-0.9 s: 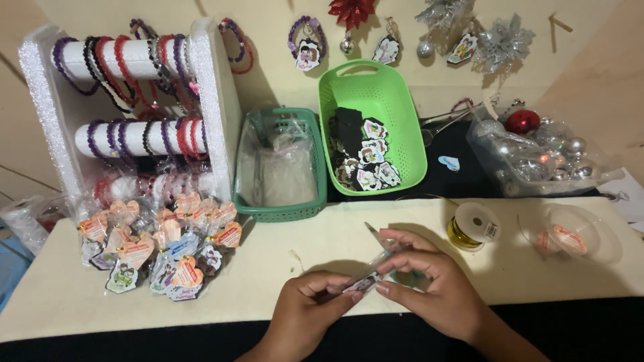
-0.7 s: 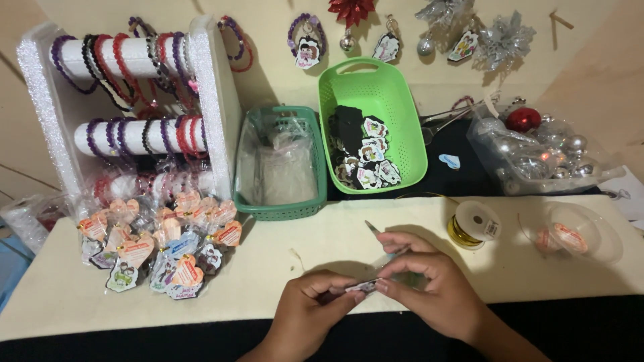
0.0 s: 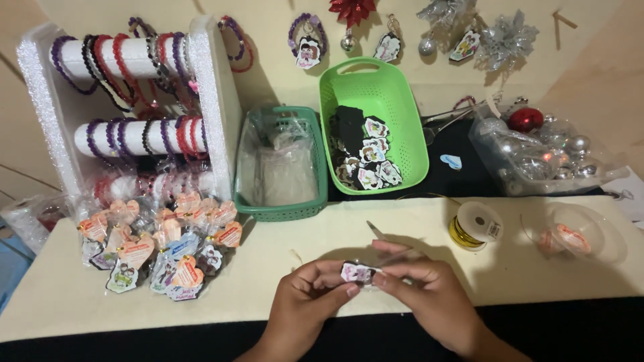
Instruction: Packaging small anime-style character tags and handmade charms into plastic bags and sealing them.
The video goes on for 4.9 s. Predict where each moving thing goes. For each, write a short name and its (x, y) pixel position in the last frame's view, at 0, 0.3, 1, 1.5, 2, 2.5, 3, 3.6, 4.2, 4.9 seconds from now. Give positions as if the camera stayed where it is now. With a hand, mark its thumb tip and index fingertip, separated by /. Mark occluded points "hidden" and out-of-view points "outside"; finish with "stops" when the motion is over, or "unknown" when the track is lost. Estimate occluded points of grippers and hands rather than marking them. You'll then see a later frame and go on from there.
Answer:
anime character charm tag: (357, 274) (356, 274) (352, 278) (354, 276) (360, 274) (349, 268) (355, 279) (362, 304) stops
small clear plastic bag: (377, 269) (377, 271) (374, 275) (381, 268) (379, 274) (375, 261) (368, 276) (363, 292) stops
left hand: (349, 290)/(348, 260) (351, 285)/(355, 275) (353, 285)/(357, 266) (354, 288)/(356, 279) (345, 281)/(351, 270) (341, 272)/(346, 264) (356, 295)/(352, 281) (352, 292)/(355, 286) stops
right hand: (381, 283)/(372, 275) (384, 284)/(375, 278) (378, 293)/(372, 284) (386, 278)/(381, 273) (387, 282)/(381, 272) (409, 254)/(406, 242) (384, 272)/(377, 267) (372, 290)/(372, 286) (373, 293)/(368, 286) (372, 290)/(366, 285)

